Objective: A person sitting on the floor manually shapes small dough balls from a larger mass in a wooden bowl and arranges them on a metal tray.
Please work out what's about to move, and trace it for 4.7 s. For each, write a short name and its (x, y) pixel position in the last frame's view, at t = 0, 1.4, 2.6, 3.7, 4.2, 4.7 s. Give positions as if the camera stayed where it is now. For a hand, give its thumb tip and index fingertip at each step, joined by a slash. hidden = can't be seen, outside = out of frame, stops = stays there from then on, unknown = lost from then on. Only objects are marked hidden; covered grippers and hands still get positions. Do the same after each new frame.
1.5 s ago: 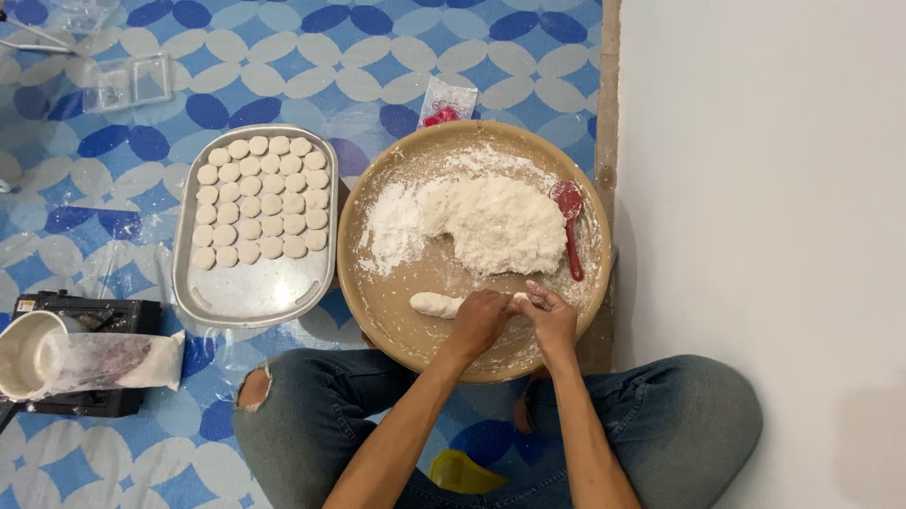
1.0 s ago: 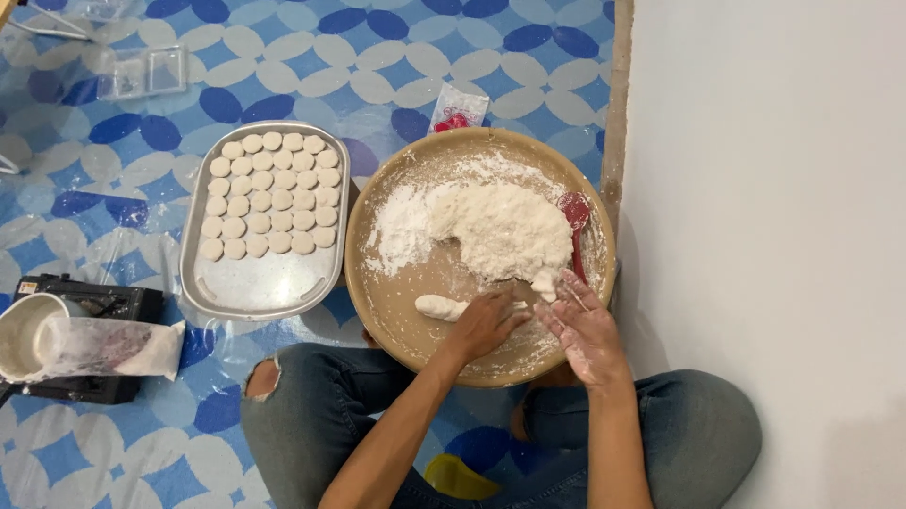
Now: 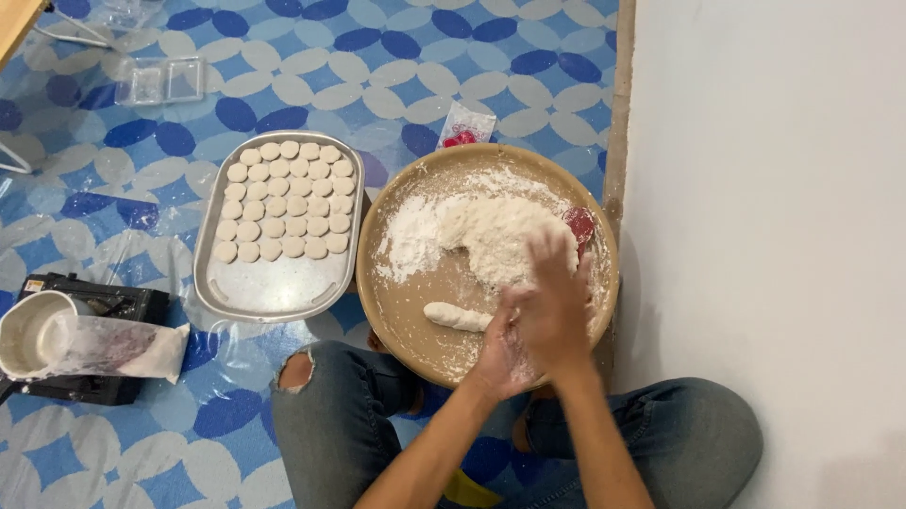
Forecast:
small white dough ball: hidden hidden (474, 327) (508, 304) (509, 300) (517, 298)
left hand: (515, 294)/(551, 284) (458, 276)/(534, 268) (440, 279)/(482, 279) (495, 276)/(505, 283) (500, 281)/(511, 281) (517, 290)/(514, 288)
right hand: (513, 287)/(523, 239) (500, 266)/(519, 219) (558, 267)/(540, 242) (548, 284)/(554, 270) (545, 290)/(549, 280) (548, 286)/(557, 262)

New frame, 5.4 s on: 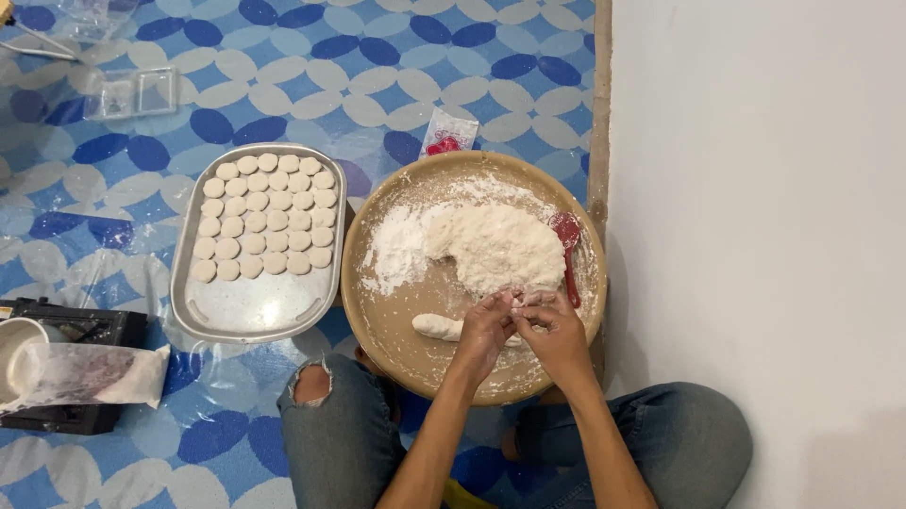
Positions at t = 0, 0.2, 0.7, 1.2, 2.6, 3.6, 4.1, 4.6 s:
small white dough ball: (514, 304) (512, 308) (502, 303) hidden hidden hidden hidden (471, 341)
left hand: (503, 292)/(515, 290) (504, 298)/(510, 293) (488, 292)/(499, 283) (492, 290)/(486, 268) (430, 300)/(508, 273) (402, 296)/(468, 263) (404, 307)/(468, 274) (414, 289)/(492, 270)
right hand: (515, 322)/(516, 312) (512, 319)/(525, 296) (505, 318)/(513, 295) (516, 306)/(547, 276) (462, 342)/(471, 280) (465, 314)/(472, 254) (438, 315)/(461, 250) (564, 287)/(515, 228)

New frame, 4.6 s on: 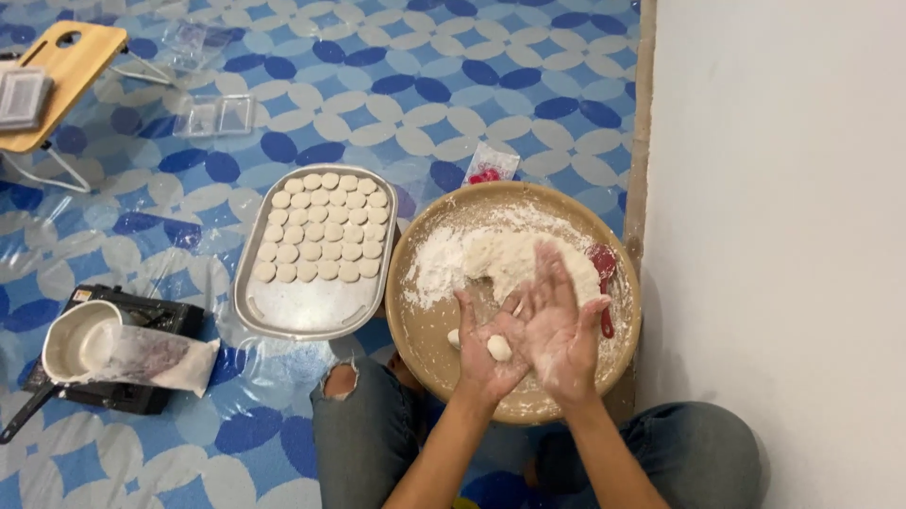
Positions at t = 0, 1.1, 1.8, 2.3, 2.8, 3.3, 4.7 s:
small white dough ball: (498, 348) (523, 345) (517, 346) (488, 335) (515, 341) (445, 308) (475, 300)
left hand: (449, 294)/(524, 283) (446, 315)/(519, 294) (447, 313)/(523, 296) (455, 306)/(497, 313) (446, 305)/(499, 279) (434, 306)/(436, 299) (484, 308)/(469, 294)
right hand: (594, 297)/(550, 243) (513, 299)/(532, 253) (507, 287)/(522, 241) (566, 294)/(499, 295) (566, 311)/(511, 324) (574, 289)/(525, 292) (594, 298)/(558, 298)

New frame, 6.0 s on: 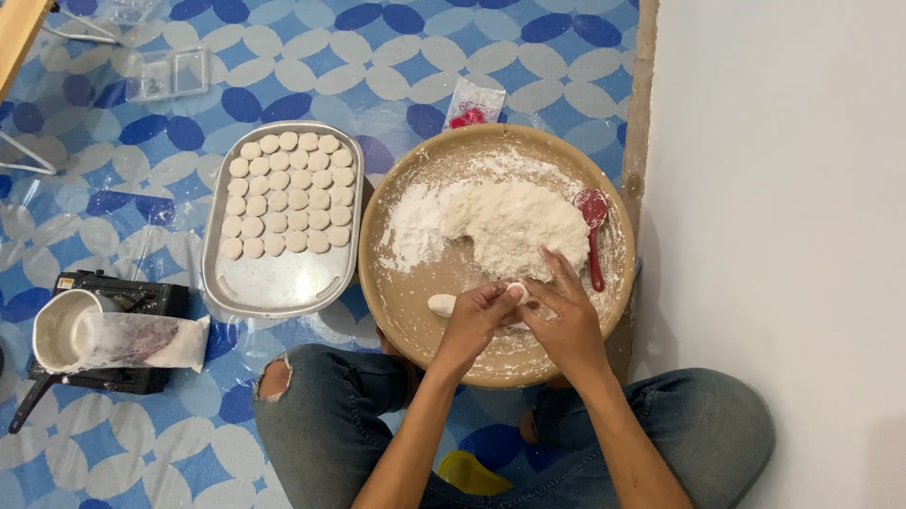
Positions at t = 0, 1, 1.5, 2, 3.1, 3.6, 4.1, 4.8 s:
left hand: (515, 288)/(521, 288) (507, 285)/(515, 290) (519, 296)/(519, 287) (522, 300)/(525, 292) (524, 326)/(503, 267) (528, 319)/(513, 274) (519, 298)/(512, 287) (513, 301)/(507, 287)
right hand: (510, 305)/(516, 280) (527, 293)/(521, 274) (512, 307)/(518, 285) (503, 315)/(512, 280) (512, 317)/(518, 294) (526, 301)/(528, 288) (527, 301)/(537, 280) (526, 299)/(529, 281)

